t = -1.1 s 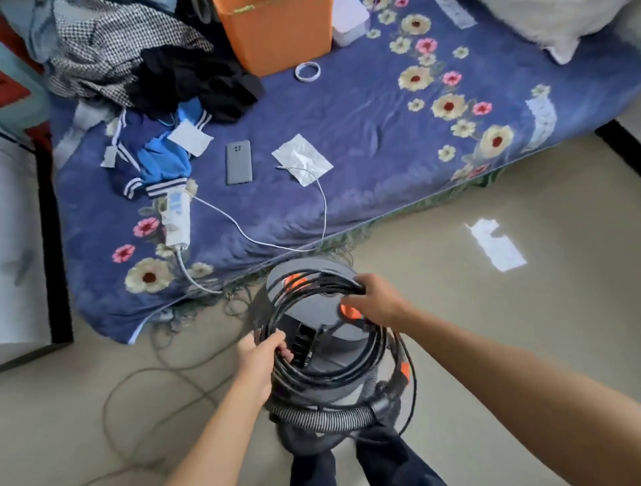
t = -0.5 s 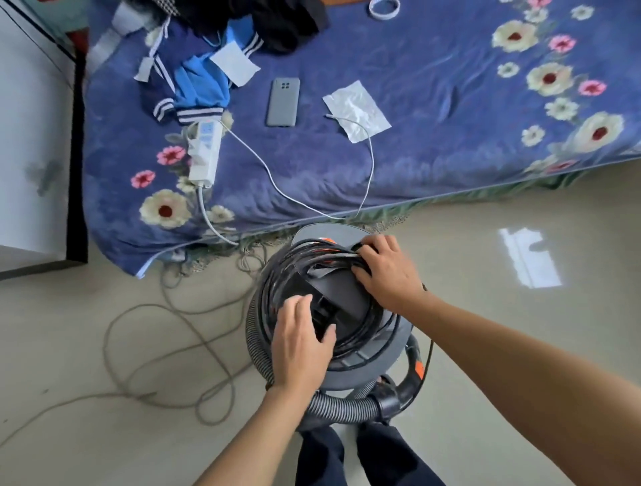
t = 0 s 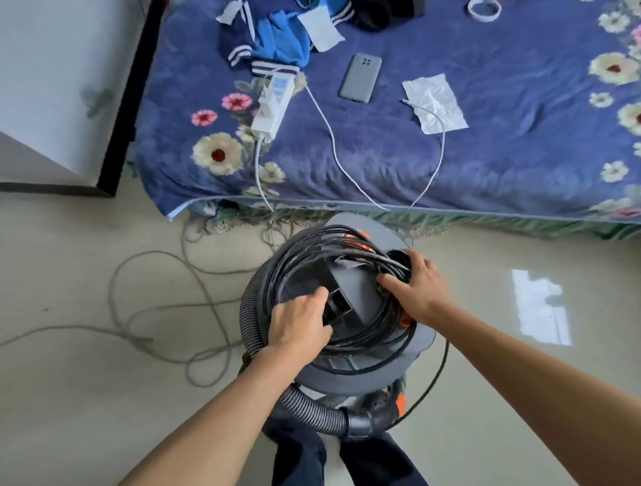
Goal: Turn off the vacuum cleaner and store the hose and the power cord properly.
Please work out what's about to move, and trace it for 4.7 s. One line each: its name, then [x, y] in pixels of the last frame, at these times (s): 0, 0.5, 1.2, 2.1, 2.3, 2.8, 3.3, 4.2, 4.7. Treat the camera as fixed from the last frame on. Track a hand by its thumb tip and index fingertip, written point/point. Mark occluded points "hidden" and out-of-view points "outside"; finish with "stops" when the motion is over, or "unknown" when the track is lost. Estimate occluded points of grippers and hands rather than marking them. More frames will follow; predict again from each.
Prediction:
grey canister vacuum cleaner with hose: [339, 316] [187, 340] [17, 316] outside outside outside outside outside outside
coiled black power cord: [333, 291] [180, 327] [11, 307] outside outside outside outside outside outside
left hand: [327, 315]/[321, 300] [152, 330]/[163, 303] outside outside outside outside outside outside outside
right hand: [379, 276]/[402, 254] [216, 327]/[275, 312] [35, 308]/[94, 251] outside/[34, 202] outside/[15, 192] outside outside/[1, 160] outside/[17, 140] outside

